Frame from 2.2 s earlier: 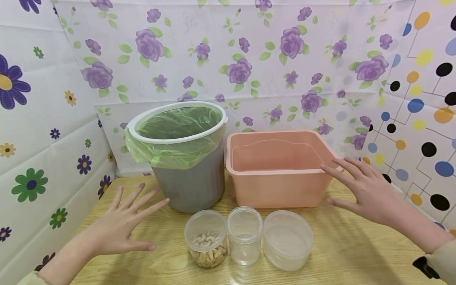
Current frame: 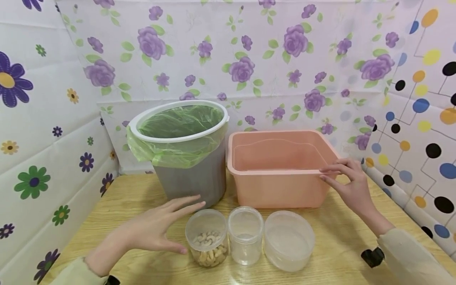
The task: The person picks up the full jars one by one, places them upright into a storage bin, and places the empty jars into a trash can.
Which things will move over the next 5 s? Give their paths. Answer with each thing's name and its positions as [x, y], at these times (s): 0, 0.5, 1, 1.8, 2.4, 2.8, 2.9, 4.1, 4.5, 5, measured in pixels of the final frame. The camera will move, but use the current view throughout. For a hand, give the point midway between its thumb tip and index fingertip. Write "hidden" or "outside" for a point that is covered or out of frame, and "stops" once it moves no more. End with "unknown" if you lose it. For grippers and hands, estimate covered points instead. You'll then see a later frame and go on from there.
clear jar of peanuts: [208, 238] [208, 238] [209, 239] [210, 240] [205, 238] [202, 222] [203, 215] [244, 156] [255, 142] [264, 141]
left hand: [195, 225] [207, 228] [211, 231] [213, 232] [204, 228] [203, 211] [203, 206] [247, 147] [260, 132] [268, 133]

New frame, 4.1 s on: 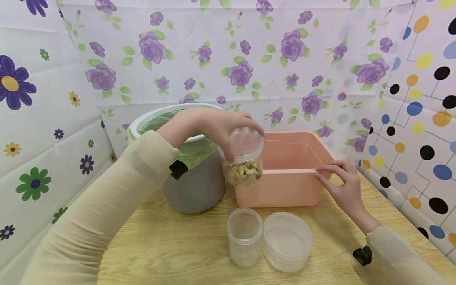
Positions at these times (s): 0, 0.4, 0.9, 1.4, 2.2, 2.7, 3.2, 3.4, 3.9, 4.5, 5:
clear jar of peanuts: [243, 157] [253, 143] [262, 143] [265, 154] [260, 167] stops
left hand: [245, 148] [258, 134] [266, 135] [267, 148] [267, 146] [266, 146] [265, 141] [264, 138] [255, 121] [235, 117] [212, 126]

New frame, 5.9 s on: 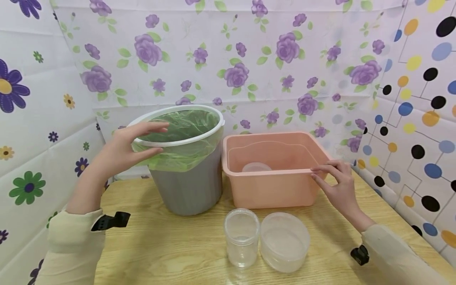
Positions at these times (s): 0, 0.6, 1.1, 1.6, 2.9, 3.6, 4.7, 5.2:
tall narrow empty clear jar: [242, 237] [242, 237] [242, 237] [242, 237] [242, 237] [242, 237] [242, 238] [238, 218]
left hand: [166, 139] [152, 145] [148, 145] stops
right hand: [308, 173] [307, 172] [307, 172] [307, 171] [305, 170] [245, 194] [234, 229] [232, 205]

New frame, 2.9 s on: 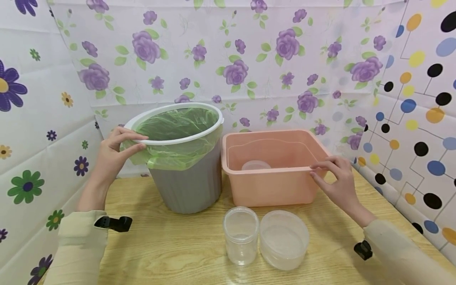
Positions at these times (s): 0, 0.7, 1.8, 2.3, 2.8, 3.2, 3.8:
tall narrow empty clear jar: [242, 236] [242, 236] [241, 236] [237, 216] [239, 162] [233, 126] [209, 86]
right hand: [305, 169] [244, 192] [233, 228] [230, 204] [234, 149] [231, 112] [203, 74]

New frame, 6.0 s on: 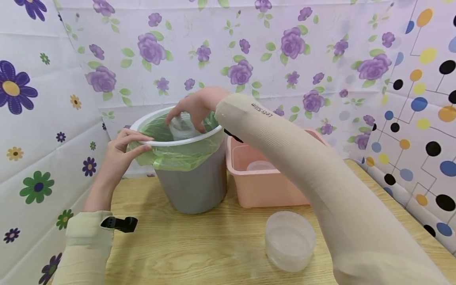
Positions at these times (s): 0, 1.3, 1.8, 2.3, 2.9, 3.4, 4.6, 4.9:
right hand: [183, 129] [185, 115] [195, 117] [213, 114] [243, 140] [253, 167] [267, 215] [269, 224]

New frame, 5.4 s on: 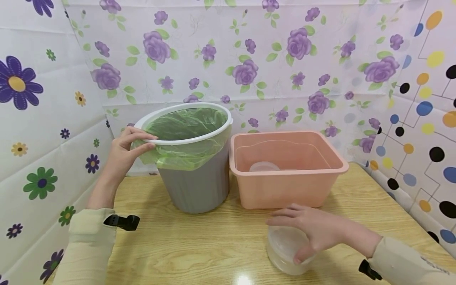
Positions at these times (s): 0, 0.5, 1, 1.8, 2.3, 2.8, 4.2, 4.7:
wide short empty clear jar: [291, 245] [291, 245] [289, 245] [283, 240] [280, 223] [270, 201] [231, 120] [214, 101]
right hand: [276, 239] [281, 243] [280, 243] [273, 236] [272, 220] [264, 195] [220, 117] [202, 99]

